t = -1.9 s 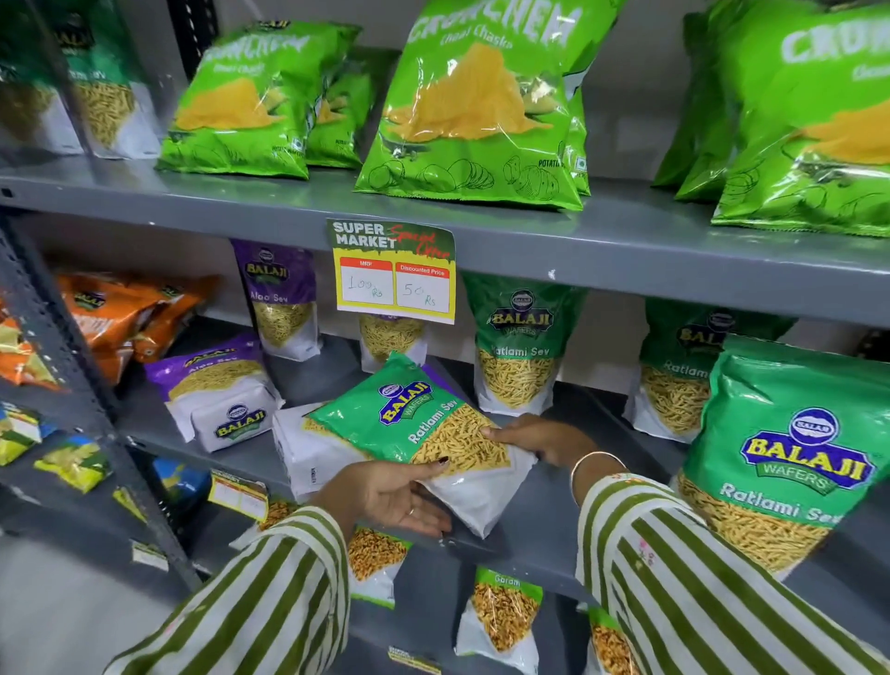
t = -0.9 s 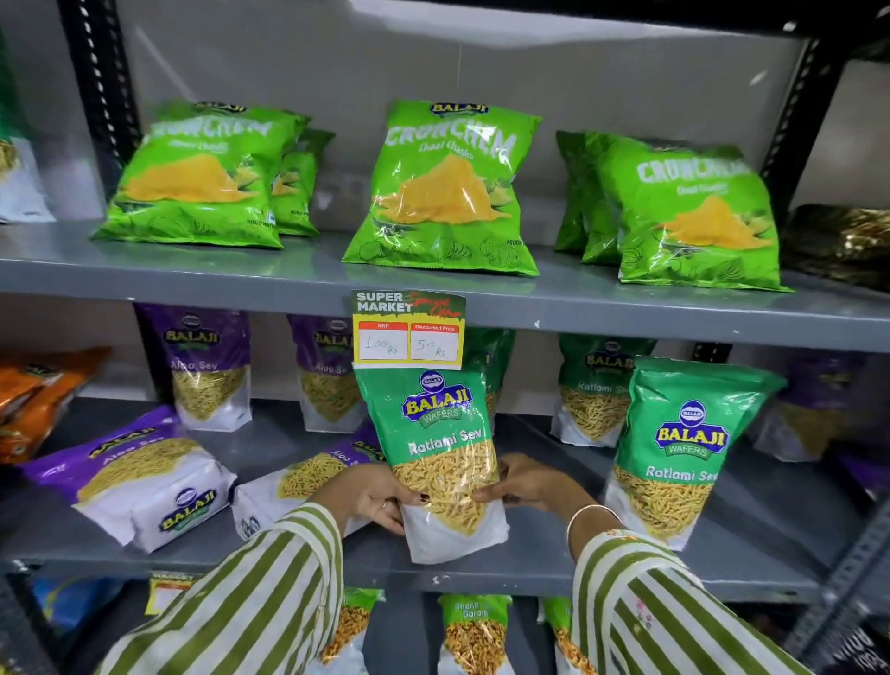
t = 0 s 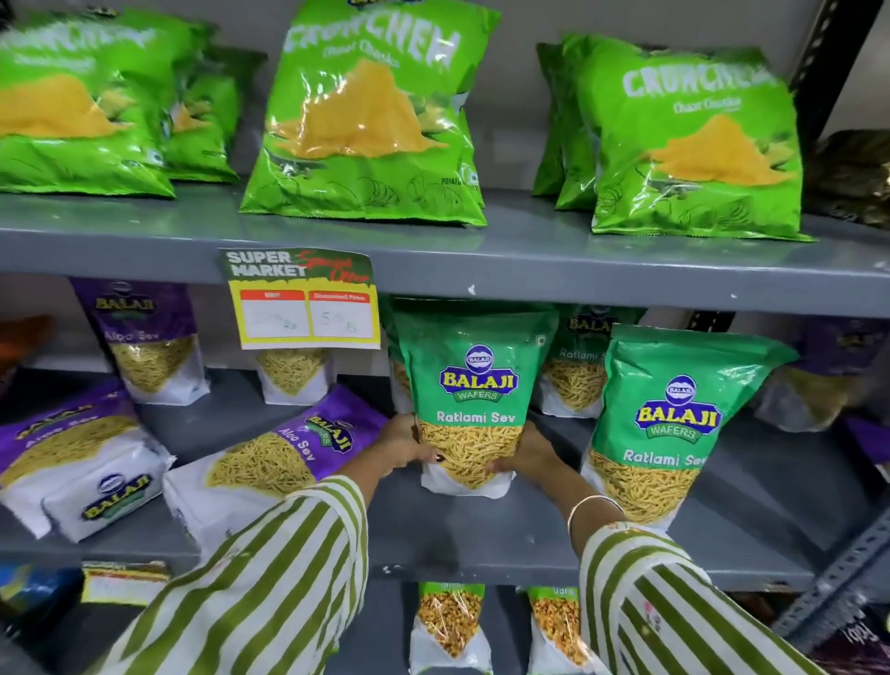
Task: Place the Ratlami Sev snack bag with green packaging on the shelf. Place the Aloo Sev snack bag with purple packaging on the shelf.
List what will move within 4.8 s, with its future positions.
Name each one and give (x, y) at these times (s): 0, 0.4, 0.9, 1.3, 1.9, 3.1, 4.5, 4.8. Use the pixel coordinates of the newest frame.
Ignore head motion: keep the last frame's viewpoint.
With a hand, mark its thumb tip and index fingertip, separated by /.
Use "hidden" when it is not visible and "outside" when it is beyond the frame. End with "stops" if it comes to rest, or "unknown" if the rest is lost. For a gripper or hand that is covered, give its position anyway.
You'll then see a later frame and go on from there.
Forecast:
purple Aloo Sev snack bag: (275, 466) (269, 472) (203, 478) (206, 415) (275, 395) (295, 395) stops
purple Aloo Sev snack bag: (70, 459) (70, 459) (70, 459) (70, 459) (70, 459) (87, 455) (34, 392) (120, 399)
left hand: (432, 461)/(427, 435) (271, 426)/(264, 429) (226, 481)/(213, 490) (214, 477)/(203, 451) (264, 456)/(243, 418) (55, 437)/(73, 465) (6, 465)/outside (79, 459)/(84, 424)
right hand: (479, 481)/(494, 439) (436, 491)/(456, 510) (255, 500)/(255, 508) (253, 495)/(287, 464) (305, 458)/(352, 411) (127, 428)/(162, 432) (69, 477)/(111, 448) (136, 477)/(152, 448)

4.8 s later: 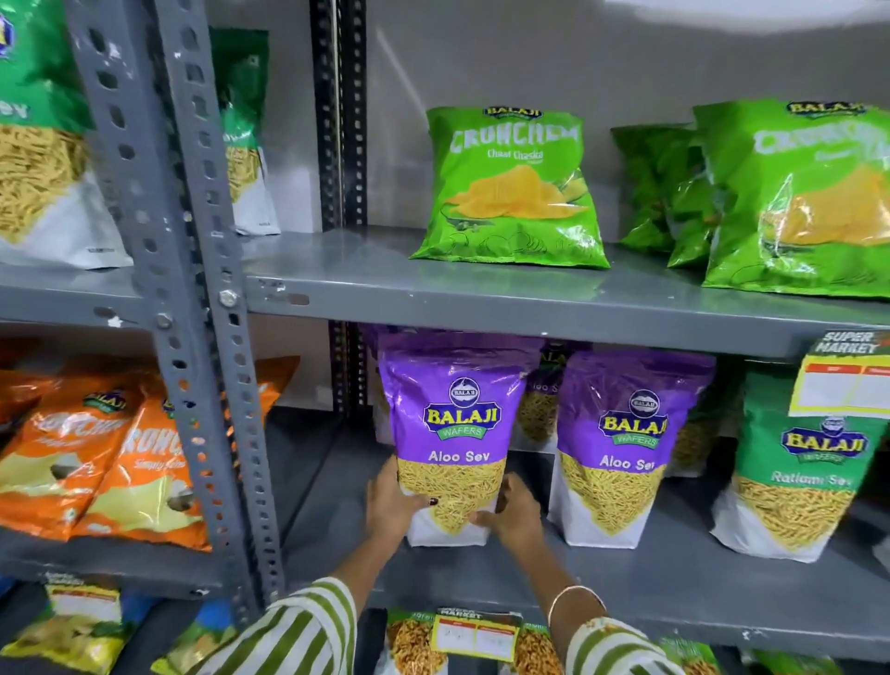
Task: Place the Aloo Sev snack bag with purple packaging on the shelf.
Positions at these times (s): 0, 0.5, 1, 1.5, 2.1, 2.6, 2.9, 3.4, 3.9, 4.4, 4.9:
purple Aloo Sev snack bag: (623, 448) (623, 448) (623, 448) (623, 448) (623, 448) (615, 448) (611, 451) (593, 468) (591, 467) (564, 467) (564, 468)
purple Aloo Sev snack bag: (455, 445) (454, 446) (396, 450) (398, 445) (385, 448) (358, 448) stops
left hand: (432, 503)/(419, 468) (448, 534)/(416, 489) (365, 423)/(358, 422) (379, 459)/(360, 449) (375, 507)/(320, 481) (580, 515)/(525, 466) (608, 510)/(567, 475) (549, 468)/(540, 453) (539, 417)/(535, 412) (555, 516)/(513, 483) (743, 540)/(680, 472)
right hand: (468, 523)/(491, 496) (462, 531)/(478, 492) (419, 434)/(428, 425) (416, 469)/(434, 451) (416, 511)/(458, 483) (618, 510)/(668, 485) (618, 528)/(623, 491) (606, 492)/(611, 462) (626, 417)/(622, 407) (583, 537)/(593, 504) (798, 526)/(883, 502)

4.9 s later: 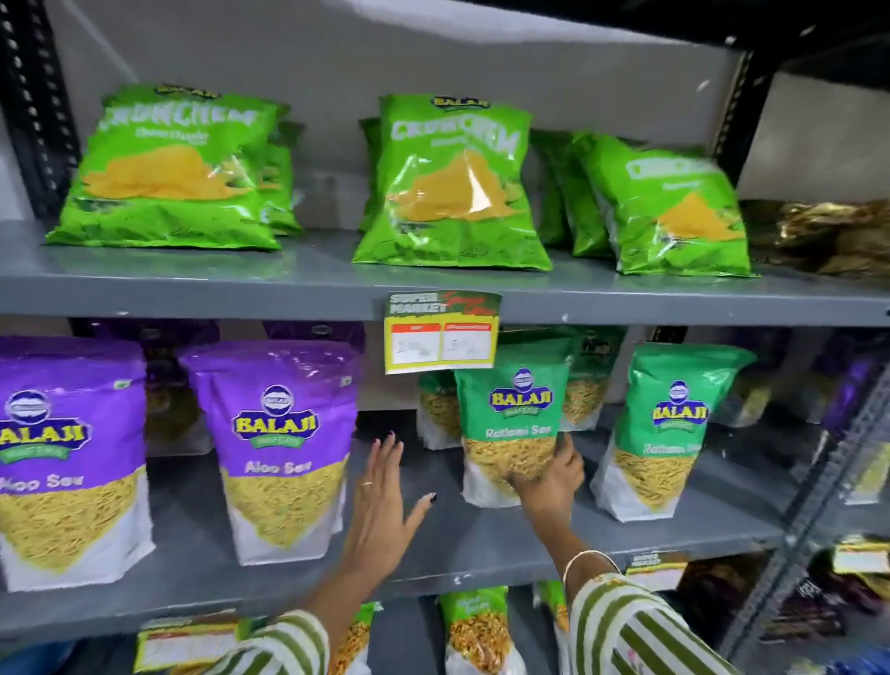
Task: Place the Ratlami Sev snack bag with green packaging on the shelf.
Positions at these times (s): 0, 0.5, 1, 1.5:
green Ratlami Sev snack bag: (512, 420) (492, 426) (475, 442) (479, 446)
left hand: (434, 493)/(397, 440) (499, 470)/(474, 449) (468, 440)/(447, 429) (469, 428)/(445, 415)
right hand: (501, 473)/(568, 442) (522, 480)/(523, 460) (514, 430)/(518, 417) (531, 414)/(532, 408)

